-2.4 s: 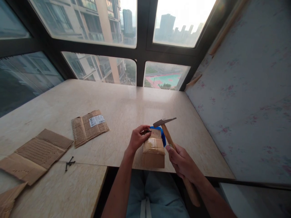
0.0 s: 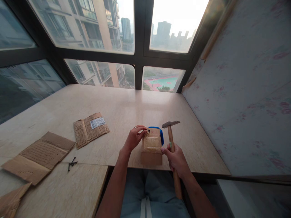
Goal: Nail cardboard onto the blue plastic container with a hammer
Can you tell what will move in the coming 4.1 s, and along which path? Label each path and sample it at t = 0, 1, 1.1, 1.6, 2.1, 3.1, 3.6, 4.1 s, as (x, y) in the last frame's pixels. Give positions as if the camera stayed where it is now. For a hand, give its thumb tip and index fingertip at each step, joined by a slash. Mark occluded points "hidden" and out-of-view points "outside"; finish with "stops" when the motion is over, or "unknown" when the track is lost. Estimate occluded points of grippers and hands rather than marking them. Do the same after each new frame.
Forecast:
wooden-handled hammer: (173, 151) (173, 152) (173, 152) (175, 152) (177, 154) (192, 170) (190, 174) (194, 178)
black nail: hidden hidden hidden hidden hidden (69, 168) (68, 166) (123, 136)
left hand: (146, 131)/(147, 131) (145, 132)/(146, 129) (144, 132)/(145, 129) (141, 136)/(139, 134) (138, 142)/(135, 140) (67, 172)/(67, 171) (64, 167)/(68, 164) (124, 133)/(124, 135)
right hand: (162, 147)/(168, 150) (163, 147)/(169, 149) (163, 147)/(169, 149) (164, 147)/(170, 150) (166, 148)/(172, 151) (179, 166)/(180, 170) (179, 166)/(181, 172) (183, 170)/(183, 176)

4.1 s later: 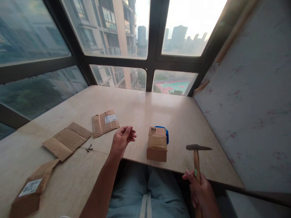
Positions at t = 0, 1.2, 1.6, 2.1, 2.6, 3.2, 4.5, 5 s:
wooden-handled hammer: (198, 180) (195, 183) (194, 182) (192, 180) (179, 159) (182, 153) (186, 147) (178, 144)
black nail: (131, 130) (156, 128) stops
left hand: (132, 127)/(132, 129) (158, 128)/(159, 127) (159, 128)/(159, 128) (158, 129)/(159, 129) (157, 130)/(158, 127) (156, 128)/(156, 125) (157, 128)/(158, 124) (157, 129)/(157, 120)
right hand: (186, 170)/(186, 177) (183, 171)/(184, 181) (182, 171)/(184, 179) (181, 167)/(181, 175) (169, 149)/(175, 153) (172, 144)/(179, 148) (181, 139)/(180, 146) (168, 138)/(172, 145)

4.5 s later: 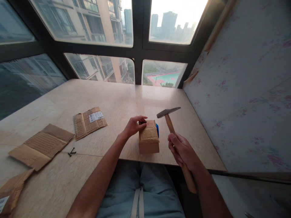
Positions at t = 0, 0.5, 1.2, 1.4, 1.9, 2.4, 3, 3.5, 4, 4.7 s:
wooden-handled hammer: (176, 142) (167, 139) (166, 141) (166, 141) (165, 144) (164, 142) (164, 143) (169, 146) (160, 142) (159, 140)
left hand: (146, 124)/(148, 119) (146, 125)/(146, 115) (147, 125)/(146, 116) (146, 125)/(147, 117) (146, 124)/(147, 117) (145, 125)/(147, 117) (146, 125)/(147, 116) (141, 125)/(142, 119) stops
right hand: (170, 134)/(170, 141) (157, 134)/(162, 141) (156, 136)/(161, 142) (156, 137)/(160, 142) (156, 138)/(159, 144) (155, 137)/(159, 143) (156, 136)/(160, 142) (161, 138)/(165, 145) (152, 136)/(156, 142) (151, 134)/(155, 140)

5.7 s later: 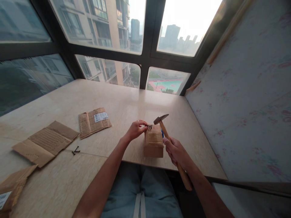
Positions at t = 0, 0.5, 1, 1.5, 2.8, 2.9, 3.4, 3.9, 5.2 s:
wooden-handled hammer: (170, 145) (171, 144) (174, 141) (172, 142) (174, 141) (174, 141) (172, 143) (172, 147) (182, 167)
left hand: (148, 127)/(149, 127) (148, 128)/(149, 126) (147, 128)/(148, 128) (147, 128)/(148, 128) (149, 128)/(149, 128) (149, 128)/(149, 128) (148, 129)/(149, 128) (145, 131)/(147, 126) (67, 151)/(72, 153)
right hand: (163, 138)/(167, 145) (164, 136)/(167, 143) (166, 135)/(168, 140) (163, 136)/(167, 140) (164, 135)/(169, 139) (164, 135)/(169, 139) (161, 137)/(165, 141) (161, 141)/(165, 146) unknown

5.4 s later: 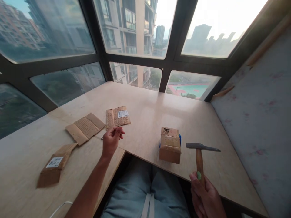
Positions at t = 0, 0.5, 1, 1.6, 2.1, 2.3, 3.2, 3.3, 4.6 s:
wooden-handled hammer: (201, 180) (204, 179) (205, 176) (205, 179) (204, 179) (204, 180) (197, 160) (194, 158) (191, 155)
black nail: (117, 130) (162, 122) (172, 127) (170, 128) (170, 129) (170, 129) (170, 130) stops
left hand: (121, 128)/(121, 132) (165, 121)/(162, 119) (173, 127)/(174, 126) (172, 129)/(173, 129) (171, 129)/(173, 129) (172, 130)/(173, 130) (171, 132)/(173, 127) stops
right hand: (191, 174)/(193, 184) (195, 173)/(194, 180) (196, 169)/(193, 176) (196, 170)/(193, 178) (196, 170)/(194, 178) (195, 169)/(194, 178) (189, 150)/(188, 159) (186, 148)/(185, 157) (182, 146)/(186, 155)

